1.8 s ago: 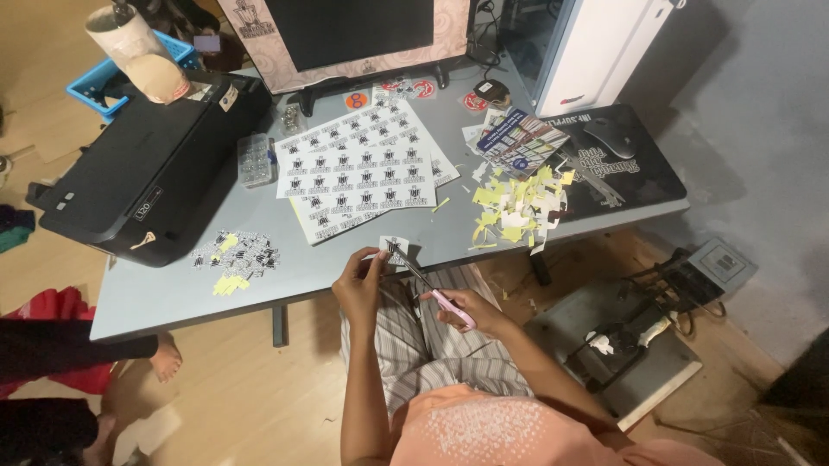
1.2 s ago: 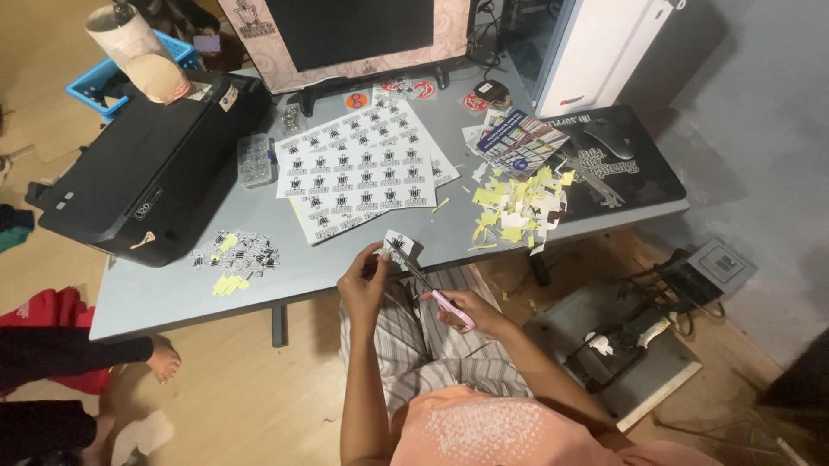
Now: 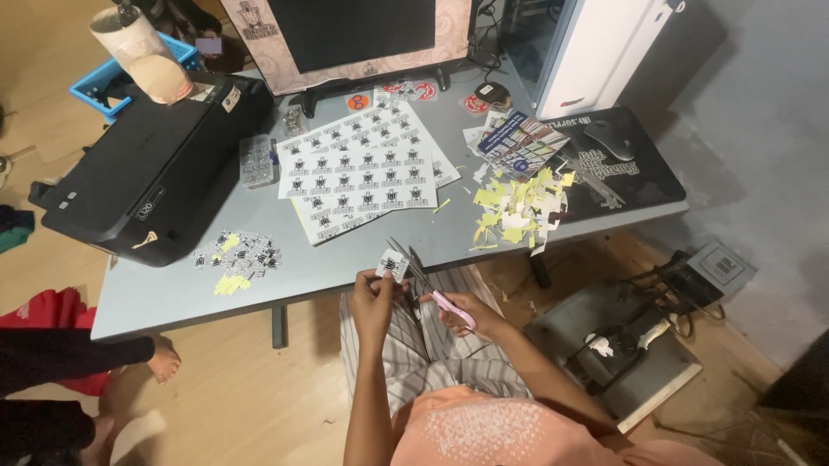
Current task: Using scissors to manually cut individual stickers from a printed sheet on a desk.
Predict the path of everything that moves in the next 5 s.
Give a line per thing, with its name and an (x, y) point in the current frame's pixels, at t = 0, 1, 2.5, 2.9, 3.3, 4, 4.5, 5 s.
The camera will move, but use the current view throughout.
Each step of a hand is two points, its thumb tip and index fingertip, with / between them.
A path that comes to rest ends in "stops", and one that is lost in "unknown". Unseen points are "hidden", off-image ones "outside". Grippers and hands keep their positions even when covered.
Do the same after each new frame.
left hand: (392, 274)/(387, 274) (392, 278)/(389, 280) (390, 266)/(386, 268) (398, 273)/(375, 261) (401, 274)/(376, 258) (400, 274)/(373, 258) (392, 269)/(366, 256) (392, 268)/(364, 256)
right hand: (431, 309)/(432, 305) (428, 308)/(435, 307) (433, 297)/(434, 303) (431, 295)/(432, 308) (432, 322)/(429, 307) stops

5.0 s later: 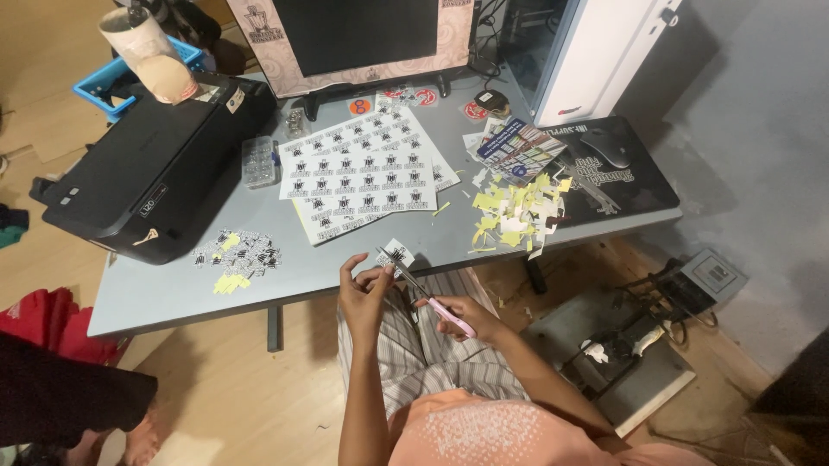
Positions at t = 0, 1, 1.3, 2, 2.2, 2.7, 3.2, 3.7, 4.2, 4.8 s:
left hand: (392, 268)/(365, 256) (391, 270)/(369, 259) (388, 267)/(366, 258) (389, 268)/(365, 258) (389, 267)/(365, 257) (390, 269)/(369, 258) (396, 266)/(388, 265) (402, 273)/(395, 268) (395, 269)/(396, 282) (388, 271)/(391, 283)
right hand: (432, 326)/(420, 298) (431, 323)/(420, 298) (432, 326)/(418, 301) (430, 328)/(418, 302) (430, 327)/(418, 304) (432, 326)/(420, 306) (433, 323)/(426, 308) (430, 320)/(430, 313) stops

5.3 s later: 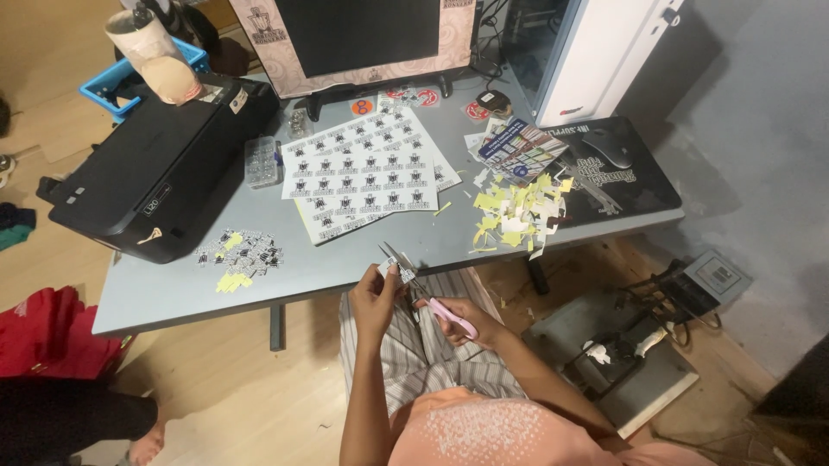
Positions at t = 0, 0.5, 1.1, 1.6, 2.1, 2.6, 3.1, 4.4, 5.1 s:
left hand: (391, 272)/(394, 281) (401, 273)/(403, 286) (397, 269)/(407, 292) (392, 268)/(397, 275) (396, 268)/(399, 277) (403, 270)/(404, 275) (395, 265)/(396, 265) stops
right hand: (430, 323)/(434, 315) (437, 321)/(432, 313) (432, 321)/(436, 315) (429, 330)/(429, 318) (426, 313)/(433, 312) (428, 314)/(434, 310) (431, 322)/(427, 304) stops

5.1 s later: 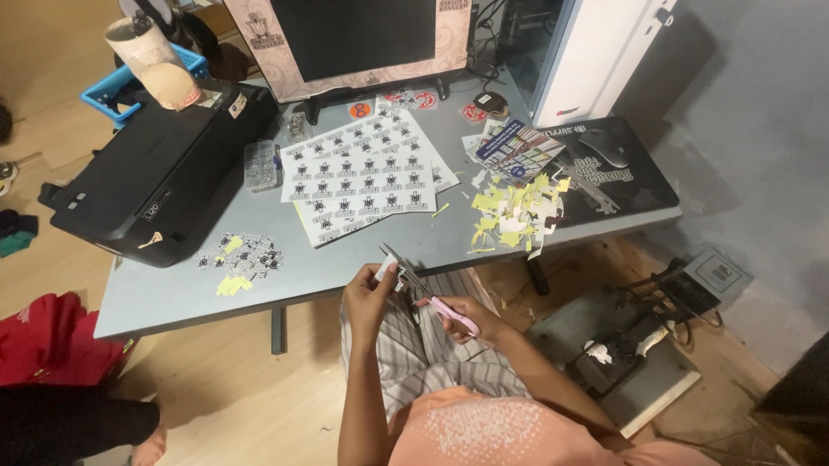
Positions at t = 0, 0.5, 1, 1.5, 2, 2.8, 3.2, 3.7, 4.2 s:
left hand: (394, 267)/(392, 272) (401, 272)/(403, 281) (413, 270)/(414, 287) (408, 272)/(410, 288) (399, 275)/(404, 284) (395, 272)/(401, 278) (387, 268)/(389, 274) (396, 269)/(397, 279) (401, 271)/(400, 278)

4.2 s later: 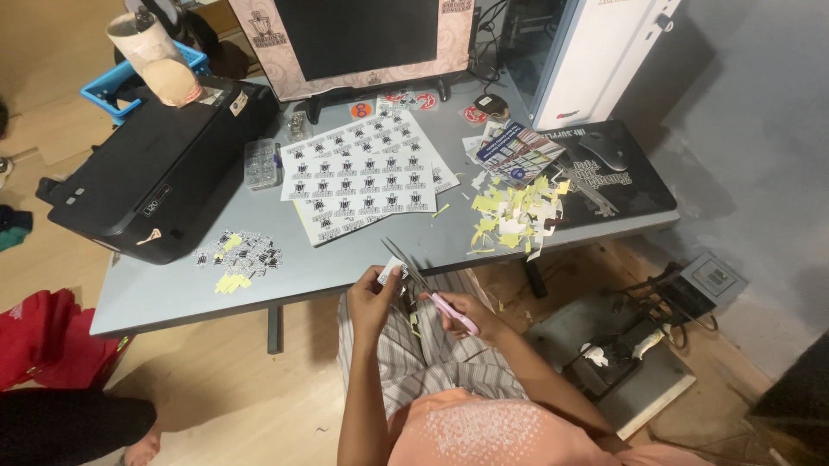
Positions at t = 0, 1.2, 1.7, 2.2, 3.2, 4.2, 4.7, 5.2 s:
right hand: (438, 327)/(426, 290) (439, 330)/(425, 292) (438, 329)/(424, 297) (437, 330)/(421, 302) (437, 328)/(423, 311) (436, 328)/(420, 304) (434, 328)/(426, 313) (441, 318)/(425, 309)

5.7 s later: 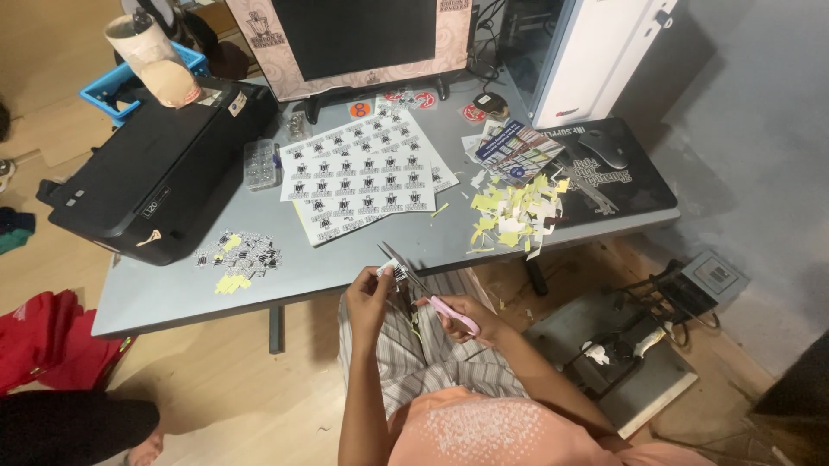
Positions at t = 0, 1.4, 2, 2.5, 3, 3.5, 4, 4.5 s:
left hand: (391, 270)/(393, 277) (392, 266)/(391, 266) (394, 271)/(384, 264) (390, 268)/(373, 262) (396, 270)/(376, 264) (396, 271)/(380, 269) (392, 266)/(390, 265) (394, 269)/(393, 272)
right hand: (432, 323)/(426, 311) (434, 328)/(422, 302) (436, 326)/(423, 301) (436, 329)/(423, 299) (435, 328)/(424, 308) (430, 320)/(428, 311) (429, 326)/(429, 309) (426, 307)/(429, 315)

